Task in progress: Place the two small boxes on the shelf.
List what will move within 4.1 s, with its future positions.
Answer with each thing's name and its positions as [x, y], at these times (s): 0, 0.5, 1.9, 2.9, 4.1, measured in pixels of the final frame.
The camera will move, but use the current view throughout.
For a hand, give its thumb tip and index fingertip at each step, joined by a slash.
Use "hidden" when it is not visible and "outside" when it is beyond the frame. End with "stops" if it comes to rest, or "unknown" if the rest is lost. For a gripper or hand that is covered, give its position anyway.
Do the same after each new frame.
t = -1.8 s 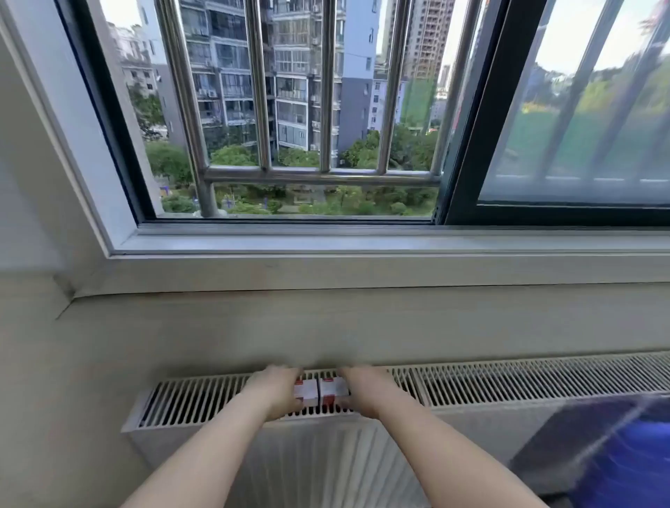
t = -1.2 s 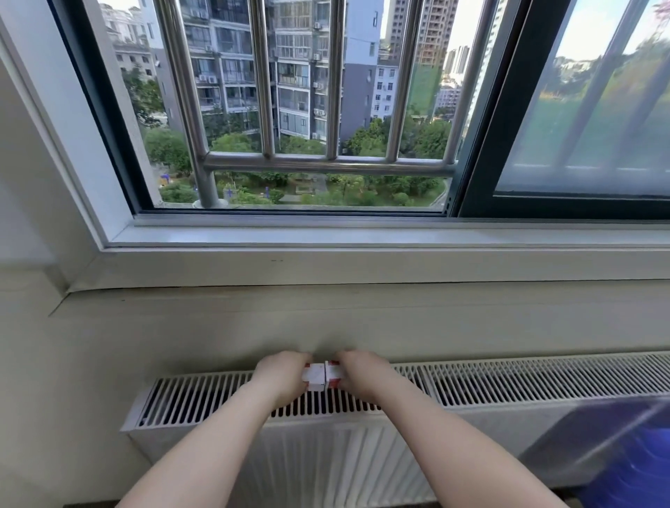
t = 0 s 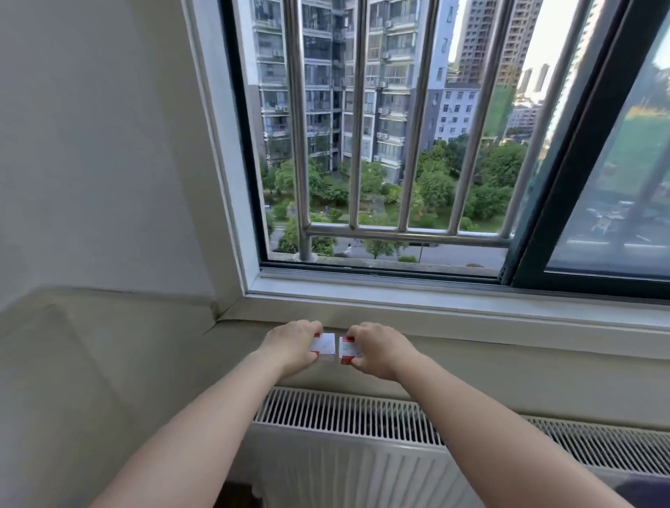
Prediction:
small red and white box: [323, 345] [238, 370] hidden hidden hidden
small red and white box: [350, 349] [271, 357] hidden hidden hidden
left hand: [319, 345]/[322, 330] [229, 377]/[229, 360] unknown
right hand: [346, 356]/[347, 336] [274, 362]/[269, 347] unknown

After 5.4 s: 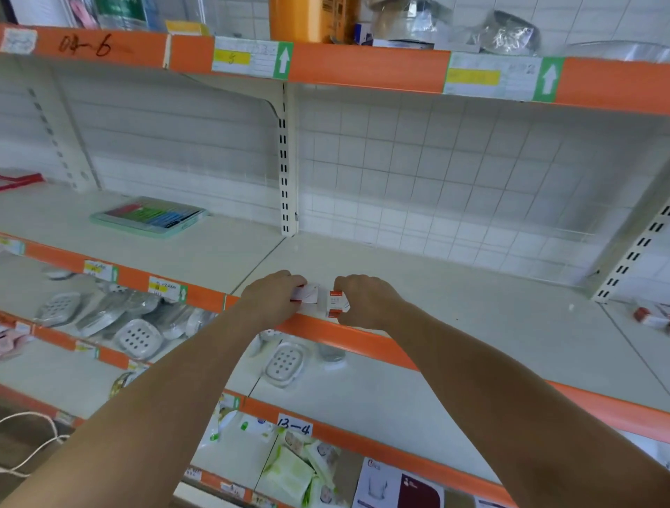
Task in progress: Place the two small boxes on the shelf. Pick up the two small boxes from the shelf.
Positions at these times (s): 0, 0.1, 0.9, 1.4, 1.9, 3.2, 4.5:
small red and white box: [305, 294] [301, 285] [301, 251] [310, 244] [315, 241] [310, 232] hidden
small red and white box: [339, 303] [334, 292] [323, 256] [327, 247] stops
left hand: [296, 298]/[304, 285] [293, 288]/[302, 275] [293, 252]/[300, 245] [302, 244]/[306, 242] [306, 238]/[313, 235] [306, 224]/[306, 227] [575, 321]/[566, 314]
right hand: [339, 312]/[338, 292] [333, 301]/[335, 281] [326, 259]/[327, 246] [332, 247]/[331, 236] [333, 245]/[330, 233] [349, 242]/[343, 230] [619, 350]/[608, 318]

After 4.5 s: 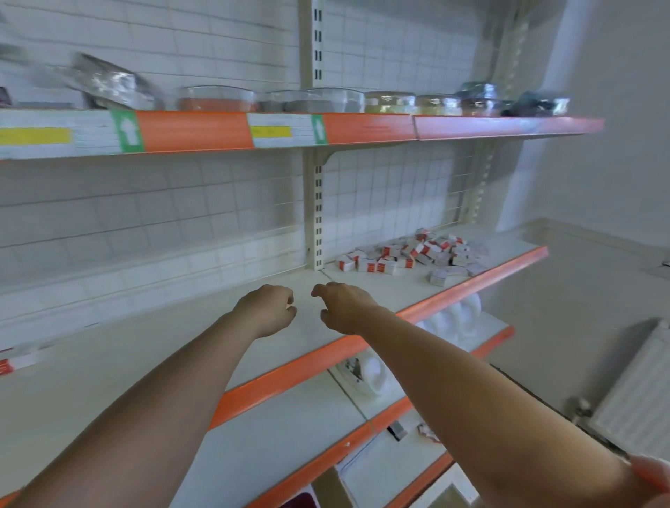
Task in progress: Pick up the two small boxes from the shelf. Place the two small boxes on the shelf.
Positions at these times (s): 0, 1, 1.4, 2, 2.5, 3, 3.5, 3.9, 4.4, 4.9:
small red and white box: hidden hidden hidden hidden [435, 250] [434, 251] [433, 252] [436, 242] [417, 248] [397, 271]
small red and white box: hidden hidden hidden [463, 255] [463, 257] [460, 256] [459, 255] [458, 245] [444, 246] [424, 259]
left hand: [295, 302]/[291, 299] [439, 265]/[430, 262] [448, 252]/[442, 255] [442, 251]/[436, 236] [433, 249]/[429, 235] [430, 249]/[431, 237] [434, 254]/[433, 245] [434, 240]/[432, 235] [420, 249]/[414, 240] [401, 273]/[389, 264]
right hand: [325, 307]/[313, 287] [454, 271]/[444, 257] [472, 261]/[463, 250] [475, 251]/[457, 242] [469, 257]/[449, 250] [465, 256]/[448, 250] [467, 253]/[451, 249] [466, 245]/[450, 238] [448, 244]/[432, 235] [428, 258]/[413, 248]

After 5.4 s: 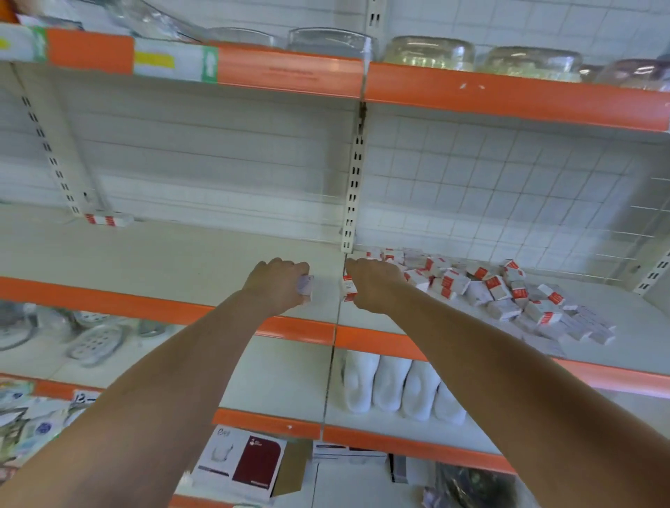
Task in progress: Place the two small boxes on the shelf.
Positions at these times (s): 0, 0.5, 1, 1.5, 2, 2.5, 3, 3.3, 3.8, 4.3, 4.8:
small red and white box: [303, 287] [204, 285] [151, 262] [115, 237] [42, 231] outside [21, 222] [38, 219] [64, 220] [73, 215] [69, 213]
small red and white box: [350, 287] [257, 283] [199, 264] [163, 242] [95, 235] [39, 235] [56, 231] [71, 225] [83, 222] [86, 217] [80, 215]
left hand: [307, 291]/[301, 274] [213, 290]/[215, 273] [161, 269]/[162, 254] [128, 245]/[125, 232] [61, 239]/[61, 230] [15, 240]/[22, 229] [38, 231]/[44, 224] [49, 230]/[61, 222] [71, 227]/[84, 222] [85, 223]/[91, 208] [84, 219]/[88, 207]
right hand: [360, 291]/[354, 270] [274, 289]/[271, 267] [215, 270]/[213, 249] [175, 248]/[173, 229] [114, 241]/[114, 223] [66, 242]/[69, 225] [79, 237]/[82, 221] [90, 232]/[94, 218] [98, 228]/[104, 218] [106, 223]/[110, 216] [104, 223]/[110, 215]

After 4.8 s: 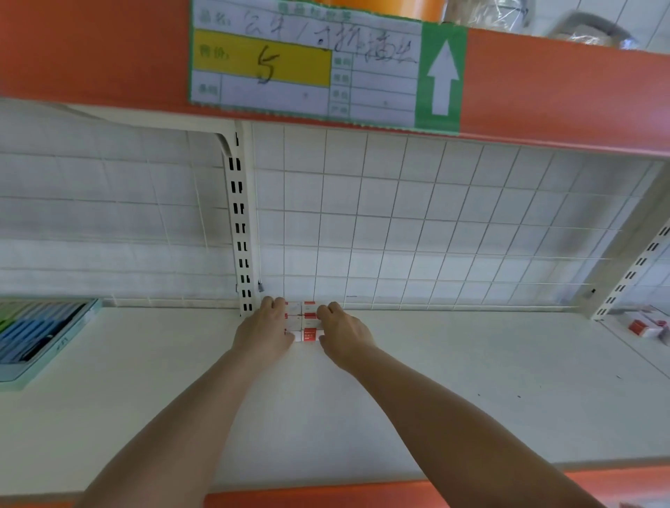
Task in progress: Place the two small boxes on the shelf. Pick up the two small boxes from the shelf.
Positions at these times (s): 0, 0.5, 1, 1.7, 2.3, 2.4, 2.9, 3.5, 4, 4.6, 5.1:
left hand: [291, 327]/[282, 306] [361, 313]/[355, 299] [498, 350]/[490, 334] outside outside outside outside outside outside outside outside
right hand: [327, 330]/[321, 314] [400, 324]/[397, 309] [553, 372]/[547, 349] outside outside outside outside outside outside outside outside

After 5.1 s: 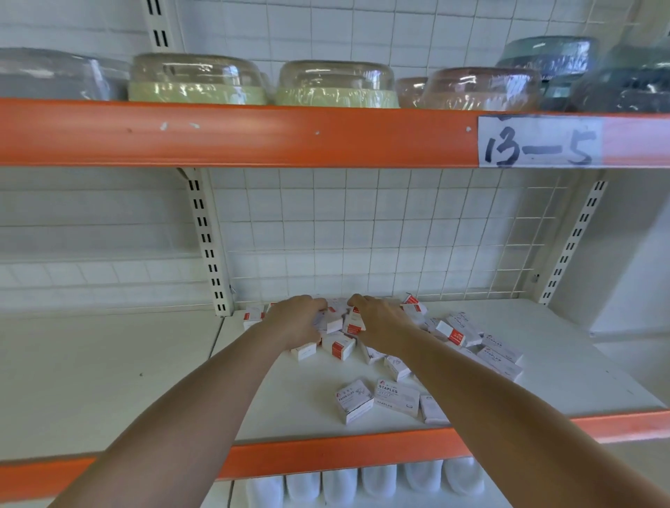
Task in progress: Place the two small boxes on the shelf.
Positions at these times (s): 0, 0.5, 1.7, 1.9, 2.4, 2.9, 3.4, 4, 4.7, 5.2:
small red and white box: [321, 319] [266, 341] outside outside outside outside outside outside outside outside
small red and white box: [355, 324] [307, 335] [4, 410] outside outside outside outside outside outside outside
left hand: [315, 333]/[324, 312] [262, 348]/[273, 322] outside outside outside outside outside outside outside outside
right hand: [362, 329]/[349, 297] [315, 336]/[299, 309] [4, 407]/outside outside outside outside outside outside outside outside

